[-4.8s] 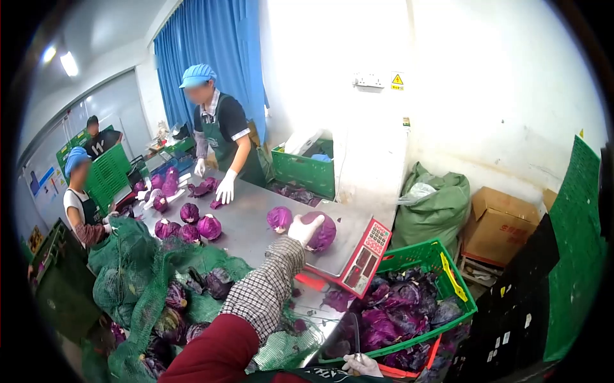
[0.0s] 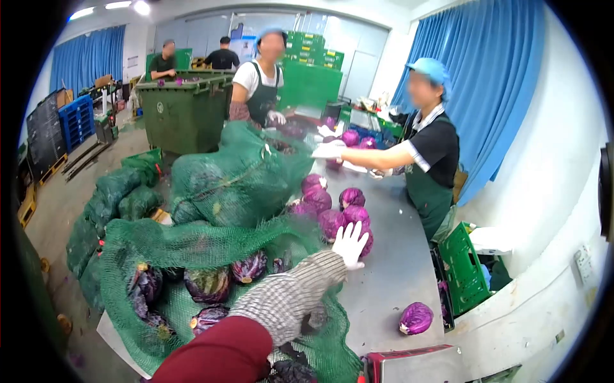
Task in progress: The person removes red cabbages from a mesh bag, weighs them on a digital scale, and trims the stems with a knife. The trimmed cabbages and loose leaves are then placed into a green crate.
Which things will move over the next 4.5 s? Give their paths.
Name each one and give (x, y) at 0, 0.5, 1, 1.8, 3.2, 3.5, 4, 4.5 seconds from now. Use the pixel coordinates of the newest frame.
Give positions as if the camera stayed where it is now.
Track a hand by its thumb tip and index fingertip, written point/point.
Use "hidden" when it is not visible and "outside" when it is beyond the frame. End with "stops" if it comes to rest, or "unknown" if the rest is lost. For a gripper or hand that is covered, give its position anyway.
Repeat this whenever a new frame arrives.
green mesh bag: (221, 278) (221, 278) (218, 312) (165, 319) (251, 310) stops

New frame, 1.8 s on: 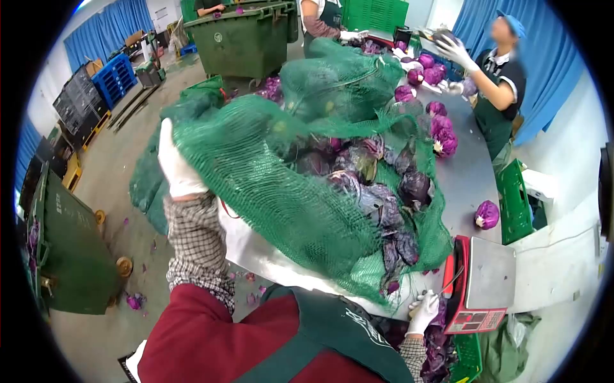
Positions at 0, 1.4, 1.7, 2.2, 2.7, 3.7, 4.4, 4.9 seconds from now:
red cabbage: hidden (244, 250) (245, 258) (253, 251) (242, 242) (429, 296) (427, 283) (424, 285)
curved knife with wooden handle: (441, 290) hidden (373, 275) (376, 284) (384, 295) (419, 330) (428, 305) (428, 288)
green mesh bag: (302, 196) (371, 188) stops
left hand: (168, 123)/(196, 113) (249, 272)/(226, 222) (251, 258)/(248, 236) (247, 245)/(250, 233) (195, 275)/(253, 148) (422, 310)/(440, 271) (430, 289)/(433, 264) (423, 293)/(434, 261)
right hand: (429, 294)/(427, 293) (354, 295)/(354, 289) (358, 293)/(362, 281) (368, 287)/(363, 286) (380, 296)/(377, 292) (404, 338)/(413, 334) (419, 315)/(421, 315) (418, 304)/(423, 299)

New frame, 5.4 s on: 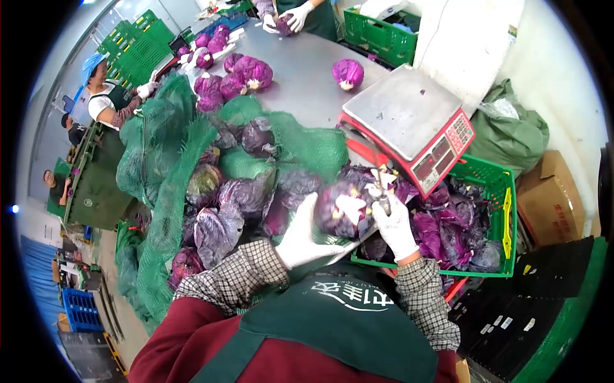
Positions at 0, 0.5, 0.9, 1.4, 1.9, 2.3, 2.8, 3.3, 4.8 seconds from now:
red cabbage: (341, 210) (348, 215) (323, 192) (345, 213) (351, 212) (312, 208) (342, 198) (348, 200) (338, 207)
curved knife with wooden handle: (381, 191) (372, 197) (465, 215) (369, 192) (377, 192) (445, 234) (345, 189) (439, 214) (474, 222)
left hand: (341, 254)/(315, 193) (347, 242)/(345, 185) (322, 207)/(310, 170) (340, 249)/(339, 174) (349, 238)/(349, 178) (302, 236)/(299, 176) (339, 229)/(336, 166) (345, 222)/(343, 155) (333, 235)/(321, 178)
right hand: (370, 207)/(375, 196) (366, 229)/(377, 208) (456, 233)/(458, 227) (363, 218)/(368, 200) (376, 210)/(379, 196) (444, 236)/(446, 230) (358, 212)/(356, 203) (422, 233)/(431, 220) (462, 239)/(471, 229)

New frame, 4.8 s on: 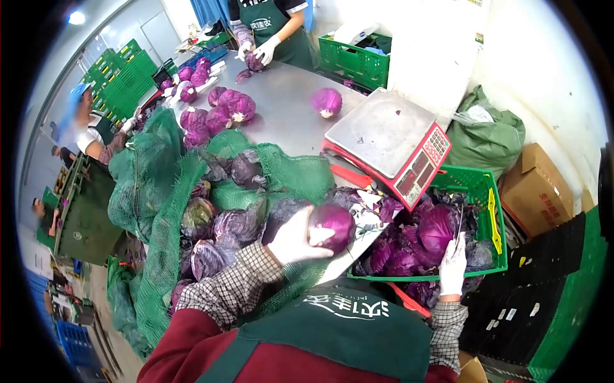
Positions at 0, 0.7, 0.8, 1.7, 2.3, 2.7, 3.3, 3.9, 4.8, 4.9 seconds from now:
red cabbage: (330, 229) (357, 225) (358, 223) (325, 233) (317, 225) (330, 225) (329, 223) (330, 221) (328, 225) (328, 226)
curved knife with wooden handle: (460, 225) (381, 210) (369, 208) (362, 203) (421, 234) (366, 205) (351, 191) (341, 195) hidden hidden
left hand: (328, 255)/(311, 204) (361, 247)/(346, 199) (365, 245)/(348, 200) (315, 254)/(314, 206) (304, 242)/(308, 201) (320, 237)/(329, 199) (314, 237)/(322, 197) (317, 234)/(321, 196) unknown
right hand: (450, 243)/(458, 232) (369, 238)/(375, 221) (372, 230)/(377, 219) (352, 228)/(354, 221) (409, 248)/(417, 237) (343, 230)/(349, 211) (353, 228)/(351, 219) (340, 224)/(342, 212) unknown

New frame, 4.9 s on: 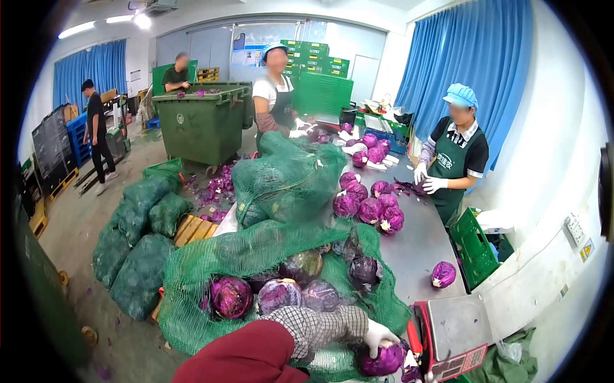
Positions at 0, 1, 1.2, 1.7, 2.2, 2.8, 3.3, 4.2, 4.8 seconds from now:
red cabbage: (382, 357) (380, 362) (378, 367) (382, 376) (353, 355) (370, 370) (357, 361) (382, 341) (387, 363)
curved knife with wooden handle: hidden (400, 372) (400, 367) (411, 366) (416, 372) (388, 365) (401, 379) outside (446, 365)
left hand: (370, 356)/(398, 343) (376, 378)/(392, 344) (373, 382)/(392, 348) outside/(400, 360) (362, 358)/(362, 335) outside/(383, 352) (358, 376)/(375, 341) (388, 318)/(397, 333) (392, 353)/(415, 351)
right hand: (418, 381)/(428, 375) outside/(384, 377) (386, 382)/(395, 375) (394, 382)/(405, 376) outside (376, 382)/(388, 374) outside outside (422, 379)/(421, 369)

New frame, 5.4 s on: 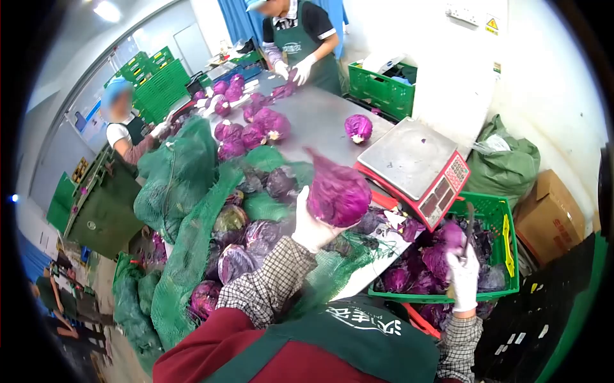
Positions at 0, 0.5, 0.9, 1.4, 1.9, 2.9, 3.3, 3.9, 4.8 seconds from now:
red cabbage: (339, 194) (357, 202) (351, 164) (407, 146) (411, 152) (407, 153) (407, 153) (404, 146) (365, 239)
curved knife with wooden handle: (469, 230) (415, 177) (423, 231) (471, 260) (466, 249) (495, 254) (489, 246) (428, 267) (387, 233)
left hand: (313, 183)/(342, 178) (343, 206)/(343, 168) (348, 158)/(355, 148) (417, 161)/(402, 123) (410, 159)/(402, 120) (378, 160)/(362, 128) (383, 169)/(369, 131) (406, 156)/(393, 133) (367, 257)/(349, 222)
right hand: (449, 253)/(454, 242) (393, 208)/(393, 193) (409, 260)/(413, 253) (451, 275)/(456, 272) (447, 263)/(451, 260) (478, 260)/(480, 257) (469, 258)/(475, 248) (410, 288)/(407, 282) (367, 261)/(388, 232)

